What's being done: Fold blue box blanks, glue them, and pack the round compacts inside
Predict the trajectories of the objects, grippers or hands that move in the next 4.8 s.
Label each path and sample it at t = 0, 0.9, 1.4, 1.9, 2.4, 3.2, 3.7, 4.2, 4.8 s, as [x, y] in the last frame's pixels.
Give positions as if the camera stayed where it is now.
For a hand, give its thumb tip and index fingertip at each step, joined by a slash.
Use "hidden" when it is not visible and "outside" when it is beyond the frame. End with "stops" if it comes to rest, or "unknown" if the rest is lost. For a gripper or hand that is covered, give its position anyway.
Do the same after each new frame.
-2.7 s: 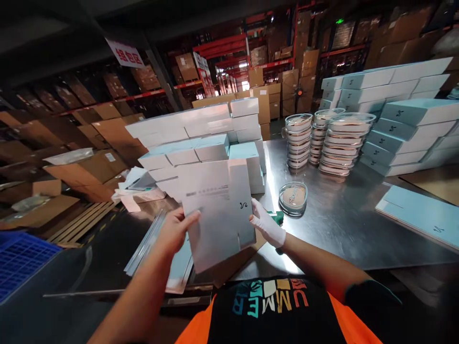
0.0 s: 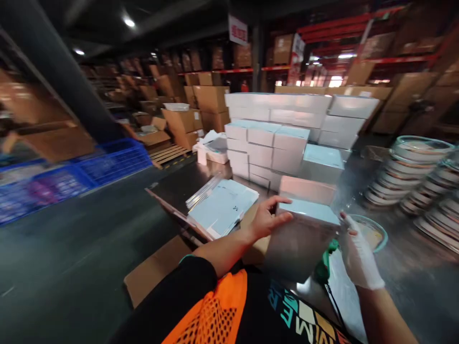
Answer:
light blue folding box: [301, 234] [292, 227] [286, 194] [290, 232] [284, 240] [280, 226] [288, 228] [281, 231] [285, 240]
green hot glue gun: [326, 263] [326, 263] [326, 263] [326, 263] [343, 248] [364, 229] [315, 228] [322, 251] [322, 245]
round clear compact: [367, 232] [367, 232] [374, 214] hidden hidden hidden hidden hidden hidden
left hand: [291, 216]/[288, 205] [290, 216]/[303, 187] [268, 218]/[256, 192] [277, 254]/[273, 231] [278, 243]/[278, 223] [270, 218]/[266, 207] [285, 231]/[279, 217] [275, 220]/[271, 211] [278, 243]/[272, 224]
right hand: [337, 219]/[328, 216] [334, 226]/[335, 207] [394, 223]/[391, 221] [318, 234]/[326, 207] [313, 229]/[320, 216] [337, 245]/[341, 233] [313, 246]/[315, 247] [325, 237]/[331, 249] [300, 243]/[303, 231]

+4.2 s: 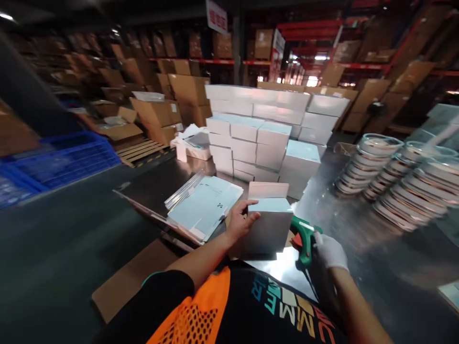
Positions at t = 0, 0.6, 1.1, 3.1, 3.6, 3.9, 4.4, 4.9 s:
light blue folding box: [267, 222] [270, 229] [263, 230] [306, 141] stops
light blue folding box: [207, 205] [207, 205] [207, 205] [207, 205] [207, 205] [208, 203] [252, 211] [278, 213]
round clear compact: [380, 142] [380, 142] [380, 142] [371, 141] [405, 163] [436, 183] stops
stack of round compacts: [364, 169] [364, 169] [364, 169] [352, 170] [374, 195] [390, 214] stops
left hand: [260, 212]/[257, 203] [264, 233]/[258, 216] [252, 249]/[261, 229] [213, 199]/[205, 201] [205, 194]/[197, 189] [202, 187]/[196, 184] [247, 208]/[255, 195] [272, 226]/[263, 194]
right hand: [306, 223]/[311, 233] [284, 231]/[286, 220] [279, 240]/[273, 230] [370, 149]/[373, 159] unknown

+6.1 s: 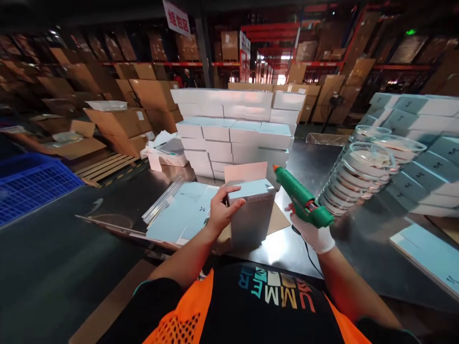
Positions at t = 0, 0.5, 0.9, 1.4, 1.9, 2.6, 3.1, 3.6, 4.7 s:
light blue folding box: [250, 210] [254, 205] [254, 217] [259, 221] [260, 220] [262, 190] [262, 220] hidden [244, 213]
green hot glue gun: hidden hidden [285, 221] [289, 229] [289, 229] [289, 229] [289, 229] [289, 229] [291, 209]
round clear compact: [372, 156] [372, 156] [372, 156] [372, 156] [372, 156] [345, 149] [273, 203] hidden hidden
left hand: [244, 198]/[239, 189] [254, 203]/[247, 193] [243, 196]/[242, 190] [250, 208]/[247, 195] [258, 220]/[268, 197] [242, 210]/[235, 191] [246, 234]/[245, 216] unknown

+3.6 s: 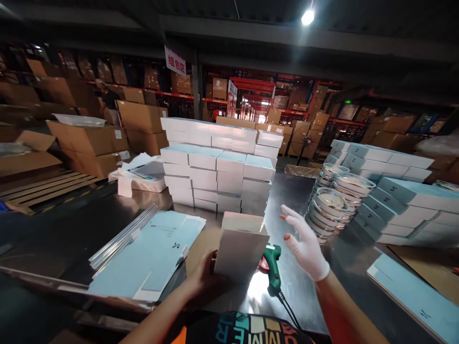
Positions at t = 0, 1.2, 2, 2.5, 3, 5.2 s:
light blue folding box: hidden [225, 246] [229, 244] [225, 252] [232, 258] [178, 141]
green hot glue gun: [272, 266] [274, 242] [270, 235] [264, 253] [266, 275] [266, 275]
right hand: [276, 236]/[272, 220] [274, 254]/[275, 246] [265, 249]/[273, 254] [266, 239]/[271, 251] [242, 253]/[247, 234] [232, 272]/[226, 251]

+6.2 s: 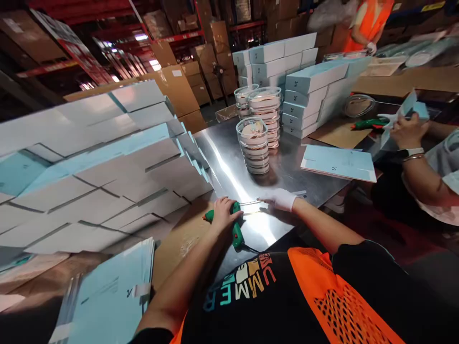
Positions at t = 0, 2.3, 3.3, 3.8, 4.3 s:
light blue folding box: [111, 296] [171, 237] [176, 239] [186, 233] [188, 233]
green hot glue gun: [231, 222] [207, 229] [207, 229] [207, 211] [207, 197]
long translucent glue stick: [269, 200] [248, 205] [248, 205] [272, 214] [301, 226]
left hand: [239, 211]/[235, 204] [126, 272]/[139, 236] [108, 286]/[112, 263] [148, 256]/[140, 245] [153, 258]/[144, 246]

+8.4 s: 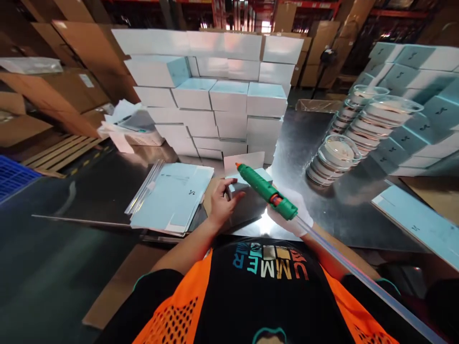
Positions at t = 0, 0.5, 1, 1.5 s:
green hot glue gun: [267, 191] [289, 179] [278, 206] [278, 206]
long translucent glue stick: [366, 280] [379, 234] [318, 200] [318, 200]
left hand: [243, 191]/[236, 181] [238, 191]/[231, 182] [232, 191]/[229, 182] [235, 200]/[239, 195]
right hand: [268, 205]/[272, 205] [277, 185]/[276, 193] unknown

